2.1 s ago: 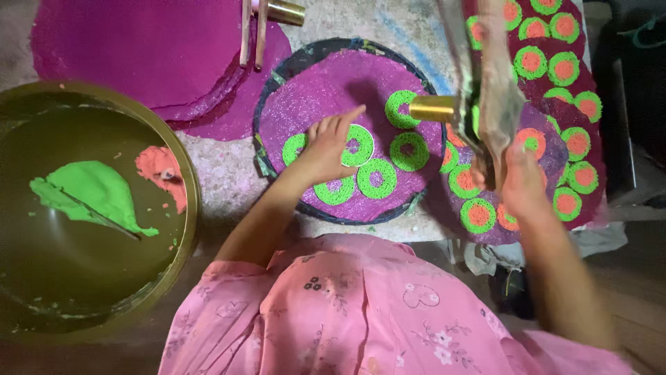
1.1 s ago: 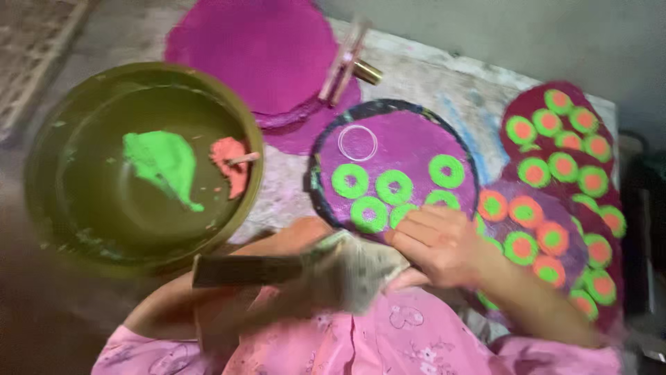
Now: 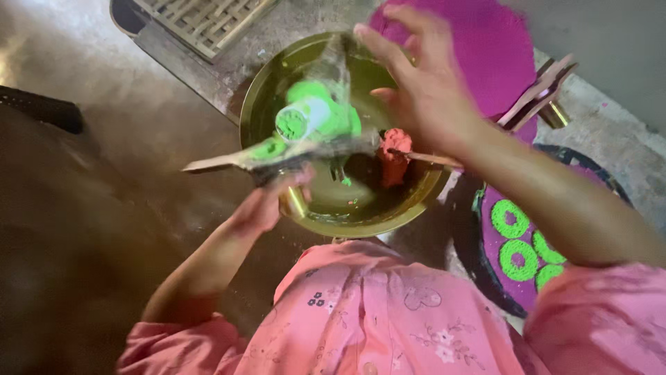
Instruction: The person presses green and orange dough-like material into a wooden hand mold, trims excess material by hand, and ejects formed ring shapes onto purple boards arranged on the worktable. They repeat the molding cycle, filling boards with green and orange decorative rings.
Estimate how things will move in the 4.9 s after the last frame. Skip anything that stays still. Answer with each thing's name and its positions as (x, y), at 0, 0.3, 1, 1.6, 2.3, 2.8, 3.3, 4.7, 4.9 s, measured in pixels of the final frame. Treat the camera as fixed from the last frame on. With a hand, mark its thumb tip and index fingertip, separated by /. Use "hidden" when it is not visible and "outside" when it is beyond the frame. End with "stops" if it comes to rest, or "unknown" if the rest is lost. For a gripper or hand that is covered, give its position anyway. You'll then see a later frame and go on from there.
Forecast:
wooden dough press with brass nozzle and green residue: (289, 151) (264, 141) (271, 152) (265, 146) (341, 167) (334, 149) (328, 150) (228, 92) (268, 114)
thin spatula with green residue: hidden hidden (366, 165) (376, 182) (371, 165) (365, 147) (345, 157) (359, 158) (362, 155)
left hand: (301, 172)/(306, 164) (286, 155)/(266, 131) (295, 156)/(274, 132) (287, 146)/(263, 123) (351, 187)/(352, 146) (348, 166)/(352, 127) (330, 158)/(336, 121) (259, 114)/(246, 97) (292, 142)/(288, 119)
right hand: (377, 104)/(374, 44) (330, 159)/(344, 152) (389, 170)/(381, 170) (401, 182)/(400, 177) (377, 190)/(367, 174) (414, 167)/(409, 143) (398, 172)/(391, 161) (369, 145)/(367, 137) (351, 147)/(354, 132)

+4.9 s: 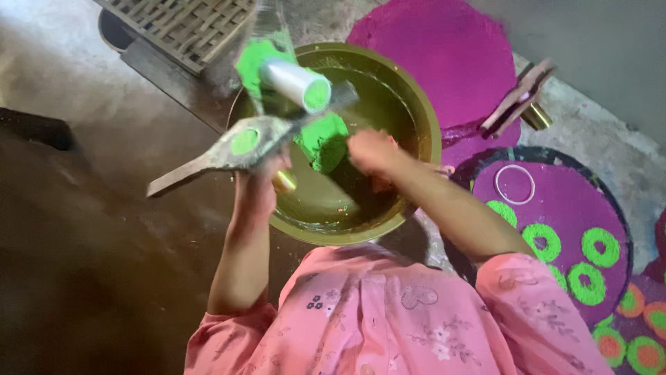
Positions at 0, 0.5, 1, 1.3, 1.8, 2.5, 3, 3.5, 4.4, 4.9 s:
wooden dough press with brass nozzle and green residue: (255, 125) (431, 211) (475, 298) (512, 278) outside (620, 292) (536, 266) (528, 234) (516, 210) (576, 265)
thin white ring guide: (514, 184) (514, 184) (514, 184) (514, 184) (514, 184) (483, 225) (494, 224) (507, 223) stops
round black-rimmed tray with purple mesh: (546, 234) (546, 234) (546, 234) (546, 234) (508, 228) (532, 223) (557, 225) stops
left hand: (280, 152)/(275, 130) (404, 235)/(407, 208) (461, 305)/(470, 270) (532, 328)/(576, 294) (466, 159)/(470, 148) (455, 249)/(472, 218) (505, 190)/(551, 178) (481, 156)/(499, 147) (468, 123)/(484, 134) (492, 202)/(504, 172)
right hand: (341, 154)/(343, 140) (535, 216)/(568, 124) (512, 339)/(531, 332) outside/(510, 307) outside/(597, 327) outside/(570, 306) (585, 336)/(525, 321) (581, 275)/(533, 279) (545, 249)/(528, 267) (642, 311)/(566, 301)

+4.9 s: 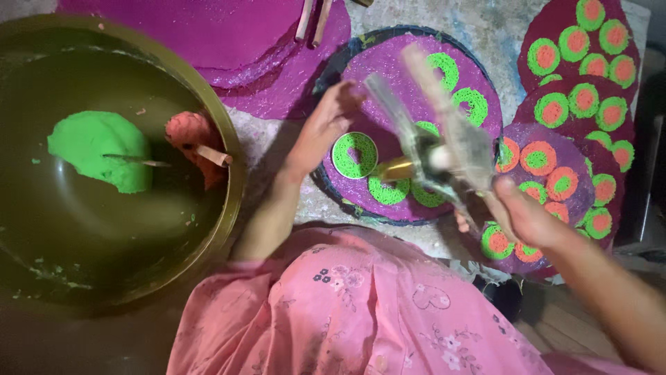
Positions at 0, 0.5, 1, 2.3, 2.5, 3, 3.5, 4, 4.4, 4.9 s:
wooden dough press with brass nozzle and green residue: (447, 151) (539, 158) (530, 160) (390, 87) (382, 102) (533, 94) (530, 110) (424, 75) (392, 60) (389, 44)
thin white ring guide: (355, 155) (357, 146) (379, 121) (380, 126) (380, 126) (378, 123) (386, 73) (386, 83) stops
left hand: (350, 122)/(353, 77) (351, 173)/(351, 106) (381, 134)/(379, 78) (310, 0)/(330, 20) (304, 20)/(323, 36) (371, 154)/(386, 81) (383, 103)/(382, 20) outside outside outside
right hand: (505, 177)/(450, 188) (595, 217)/(493, 187) (572, 215)/(485, 190) (423, 109)/(428, 127) (416, 120)/(421, 153) (568, 130)/(509, 153) (569, 160)/(496, 160) (462, 86)/(451, 129) (426, 72)/(437, 109) (418, 62)/(421, 81)

